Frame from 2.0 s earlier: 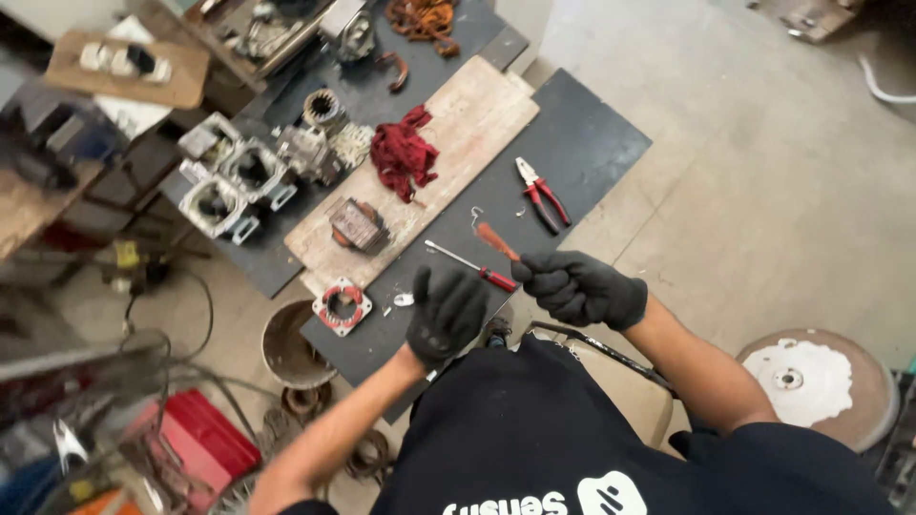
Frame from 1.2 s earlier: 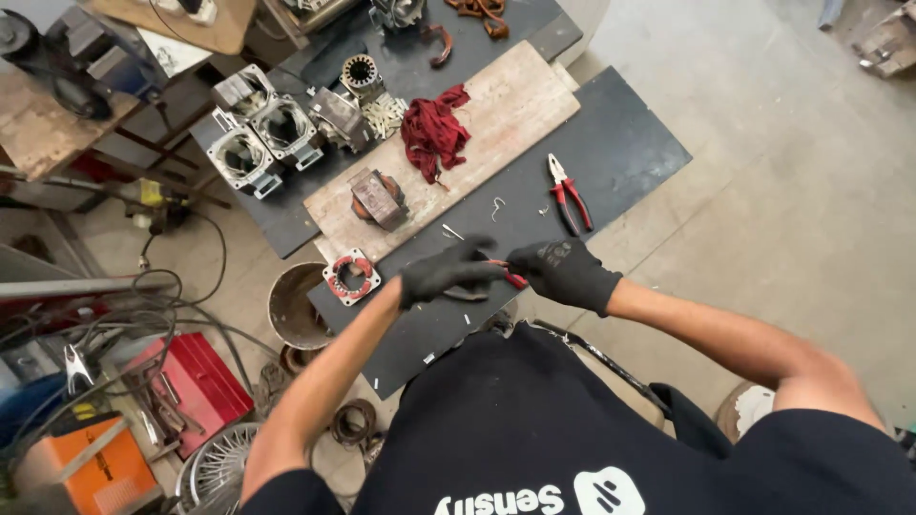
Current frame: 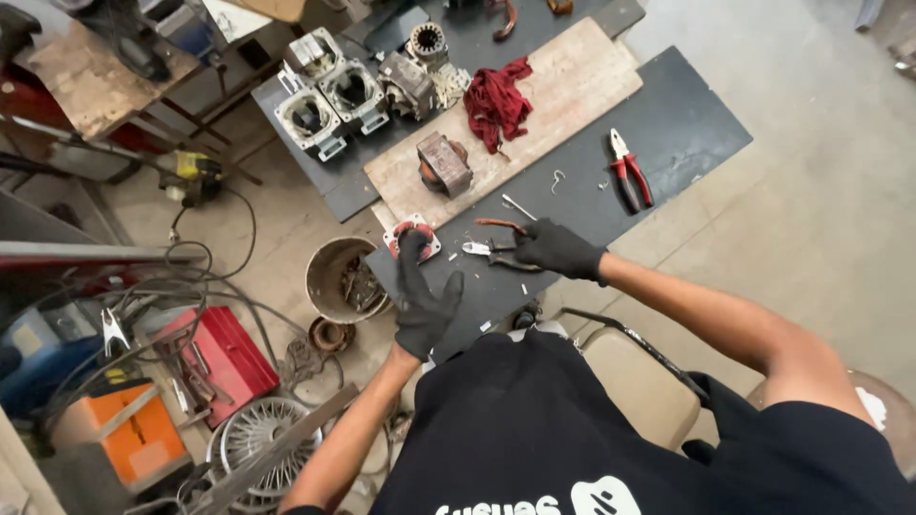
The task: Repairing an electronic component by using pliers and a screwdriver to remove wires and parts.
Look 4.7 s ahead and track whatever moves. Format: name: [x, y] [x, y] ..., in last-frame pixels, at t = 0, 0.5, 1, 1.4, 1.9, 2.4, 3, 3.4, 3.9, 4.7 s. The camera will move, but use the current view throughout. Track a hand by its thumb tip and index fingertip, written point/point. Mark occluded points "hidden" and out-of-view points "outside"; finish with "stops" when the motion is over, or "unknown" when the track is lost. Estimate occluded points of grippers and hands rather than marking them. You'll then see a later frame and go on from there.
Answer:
square metal stator with red windings: [411, 239] [411, 239] [411, 239] [411, 239] [411, 239] [411, 239] [412, 259] [455, 289] [473, 290] [473, 293]
bundle of copper wire: [501, 225] [528, 192] [552, 163] outside outside hidden hidden hidden hidden hidden
left hand: [461, 273]/[416, 231] [530, 245]/[518, 246] [593, 151]/[596, 168] [493, 208]/[498, 203] [494, 209]/[502, 208] [427, 245]/[406, 235] [408, 266]/[413, 268] [455, 286]/[458, 297] [468, 302]/[469, 306] [480, 285]/[477, 296]
right hand: [508, 256]/[515, 248] [520, 267]/[517, 263] [559, 134]/[558, 129] outside [603, 7]/outside [567, 196]/[561, 193] [498, 287]/[494, 281] [447, 280]/[451, 278] [469, 291]/[468, 290] [474, 287]/[478, 288]

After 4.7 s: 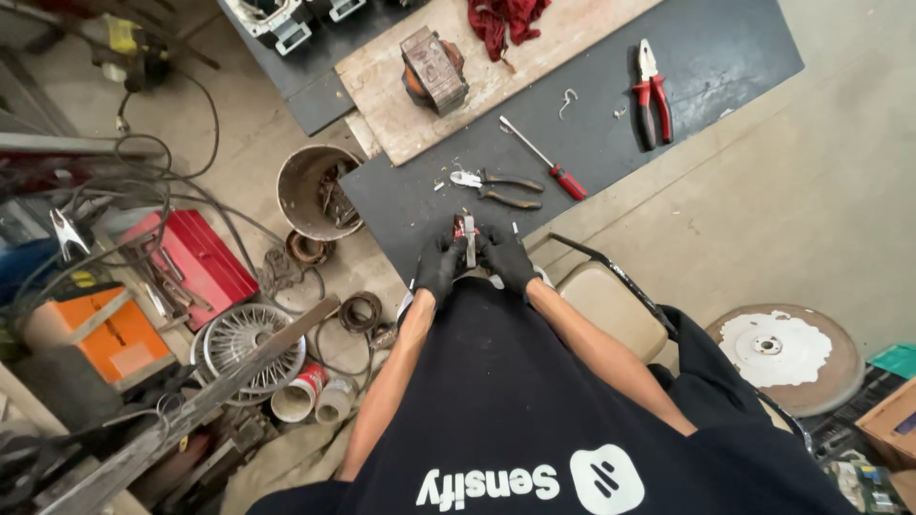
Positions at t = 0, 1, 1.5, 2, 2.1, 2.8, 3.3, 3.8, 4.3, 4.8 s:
square metal stator with red windings: [467, 237] [435, 246] [443, 264] [435, 246] [425, 247] [442, 272] stops
diagonal cutting pliers with dark handles: [491, 186] [491, 186] [485, 187] [511, 164] [529, 186] [512, 297] [502, 305] [504, 312] [486, 187] [458, 220]
left hand: [476, 229]/[471, 241] [467, 284]/[420, 220] [448, 281]/[395, 222] [411, 319]/[362, 264] [420, 307]/[371, 257] [431, 305]/[386, 259] [432, 304]/[390, 259] [434, 306]/[394, 263] [404, 336]/[364, 292] [412, 326]/[377, 284]
right hand: [469, 233]/[473, 233] [447, 240]/[446, 246] [493, 226]/[498, 182] [505, 194]/[514, 185] [496, 234]/[505, 225] [540, 329]/[483, 290] [524, 346]/[485, 305] [539, 340]/[499, 304] [498, 207]/[516, 192] [471, 233]/[473, 226]

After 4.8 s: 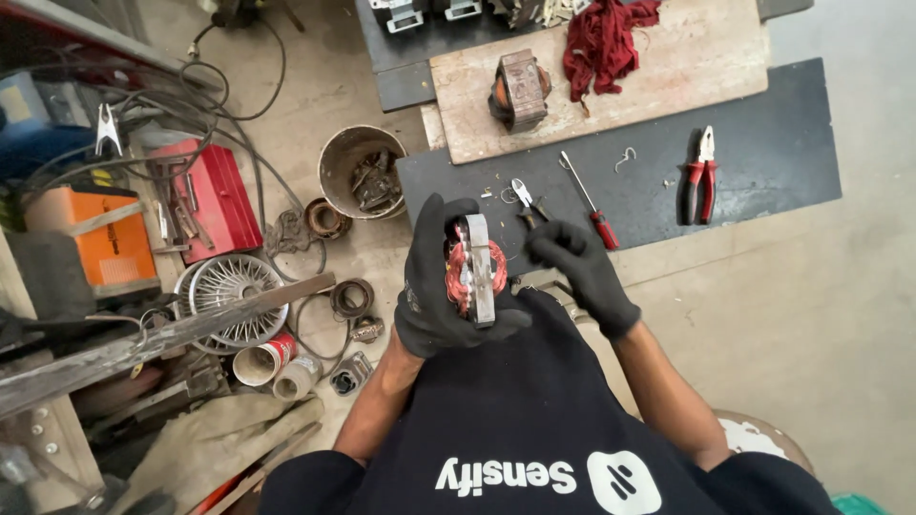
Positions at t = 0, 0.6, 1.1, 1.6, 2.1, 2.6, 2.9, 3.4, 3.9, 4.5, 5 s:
square metal stator with red windings: [477, 269] [472, 281] [466, 273] [465, 260] [463, 264] [453, 263] [459, 253] [455, 267] [466, 259] [477, 256] [479, 252]
diagonal cutting pliers with dark handles: [530, 209] [530, 209] [530, 209] [530, 209] [530, 209] [530, 209] [533, 212] [558, 211] [558, 317] [542, 333] [553, 322]
left hand: [430, 314]/[408, 265] [445, 300]/[426, 254] [447, 299]/[430, 255] [447, 297]/[432, 255] [442, 299]/[429, 260] [433, 294]/[421, 257] [409, 303]/[396, 266] [410, 302]/[402, 269] [438, 283]/[431, 254] [444, 281]/[438, 255] [442, 275]/[439, 252]
right hand: [526, 239]/[528, 234] [482, 313]/[485, 299] [488, 279]/[490, 293] [478, 269]/[486, 290] [486, 281]/[486, 291] [561, 205]/[560, 206] [541, 252]/[558, 229] [559, 246]/[561, 237] [570, 368]/[533, 331] [567, 379]/[537, 321] [569, 367]/[543, 316]

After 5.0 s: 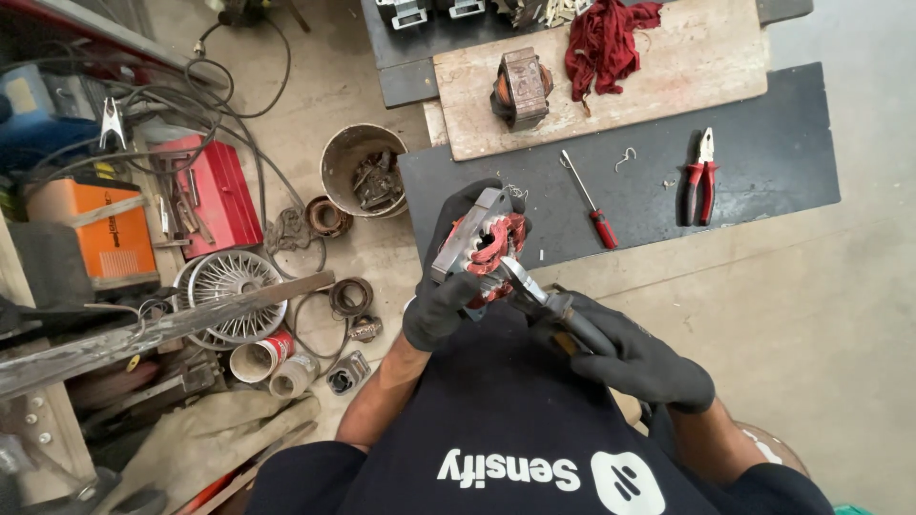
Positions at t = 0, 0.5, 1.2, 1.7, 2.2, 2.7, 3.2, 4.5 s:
square metal stator with red windings: [479, 246] [485, 243] [498, 239] [485, 225] [462, 215] [470, 227] [479, 231] [505, 218]
diagonal cutting pliers with dark handles: [551, 303] [557, 291] [560, 276] [544, 273] [560, 261] [543, 267] [557, 267] [569, 269]
left hand: [442, 269]/[439, 246] [444, 261]/[445, 240] [499, 212]/[501, 192] [507, 199]/[513, 181] [430, 215]/[436, 189] [419, 242]/[424, 212] [420, 264]/[425, 226] [549, 232]/[535, 167]
right hand: [566, 356]/[542, 305] [543, 336]/[545, 307] [552, 308]/[542, 278] [523, 307]/[520, 292] [545, 310]/[544, 297] [533, 318]/[523, 281] [554, 320]/[532, 296] [545, 318]/[531, 286]

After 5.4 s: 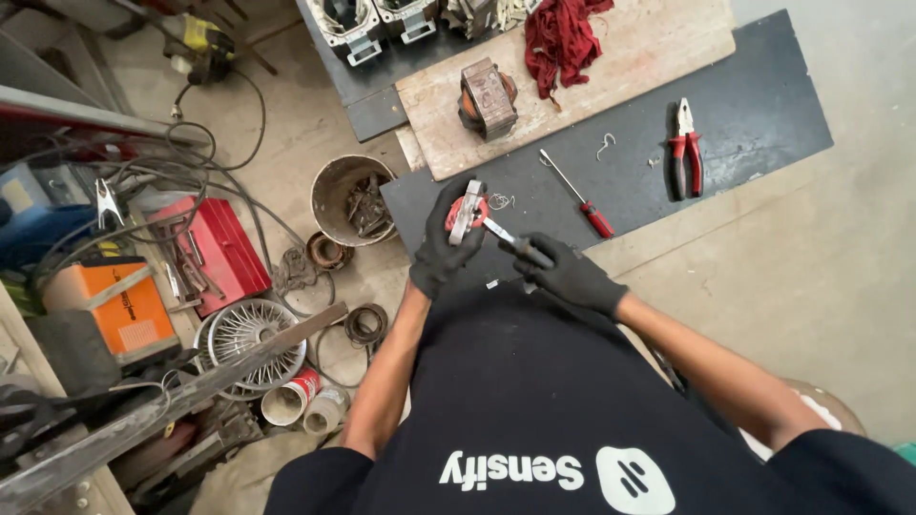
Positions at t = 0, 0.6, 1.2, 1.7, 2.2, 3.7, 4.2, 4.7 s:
square metal stator with red windings: [467, 213] [461, 226] [459, 206] [453, 206] [450, 220] [465, 237] [476, 243] [482, 245]
diagonal cutting pliers with dark handles: [515, 246] [487, 253] [486, 253] [486, 247] [487, 237] [542, 298] [570, 234] [539, 214]
left hand: [490, 239]/[468, 175] [457, 206]/[457, 200] [453, 186]/[455, 187] [441, 186]/[451, 189] [462, 235]/[443, 231] [473, 257]/[441, 237] [490, 259]/[463, 247] [486, 265]/[468, 239]
right hand: [516, 273]/[524, 257] [491, 265]/[488, 238] [485, 270]/[488, 242] [486, 266]/[487, 242] [485, 261]/[490, 254] [557, 319]/[540, 283] [521, 273]/[535, 249] [484, 265]/[518, 235]

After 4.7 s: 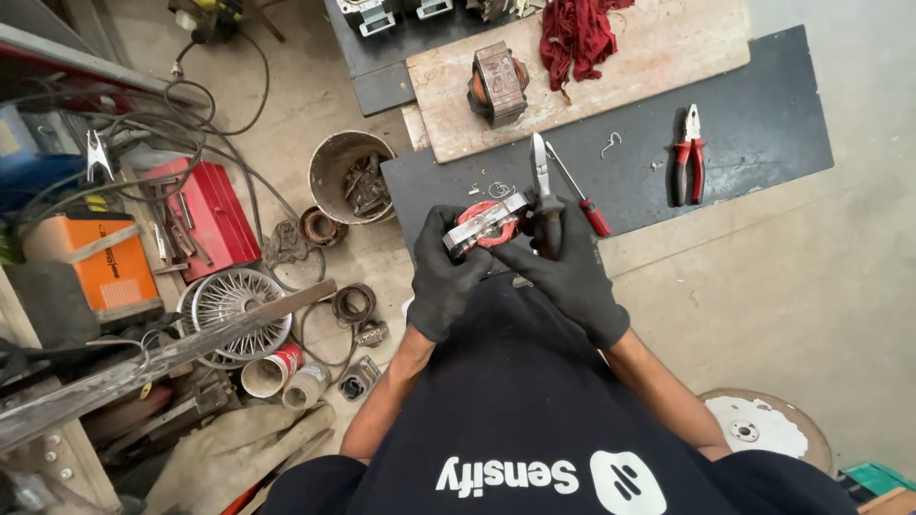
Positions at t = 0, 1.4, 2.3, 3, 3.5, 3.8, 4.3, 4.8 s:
square metal stator with red windings: [485, 225] [488, 217] [486, 215] [492, 207] [457, 189] [446, 216] [464, 209] [483, 206]
diagonal cutting pliers with dark handles: [545, 197] [529, 270] [541, 274] [531, 266] [498, 235] [524, 227] [562, 224] [529, 274]
left hand: [487, 245]/[471, 218] [468, 216]/[465, 211] [469, 216]/[466, 213] [490, 218]/[474, 205] [454, 186]/[446, 182] [416, 204]/[427, 205] [438, 211]/[442, 206] [469, 220]/[457, 211]
right hand: [486, 243]/[522, 217] [533, 309]/[518, 277] [538, 303]/[534, 298] [509, 289]/[526, 301] [499, 255]/[505, 232] [512, 245]/[528, 252] [548, 238]/[543, 229] [527, 317]/[517, 283]

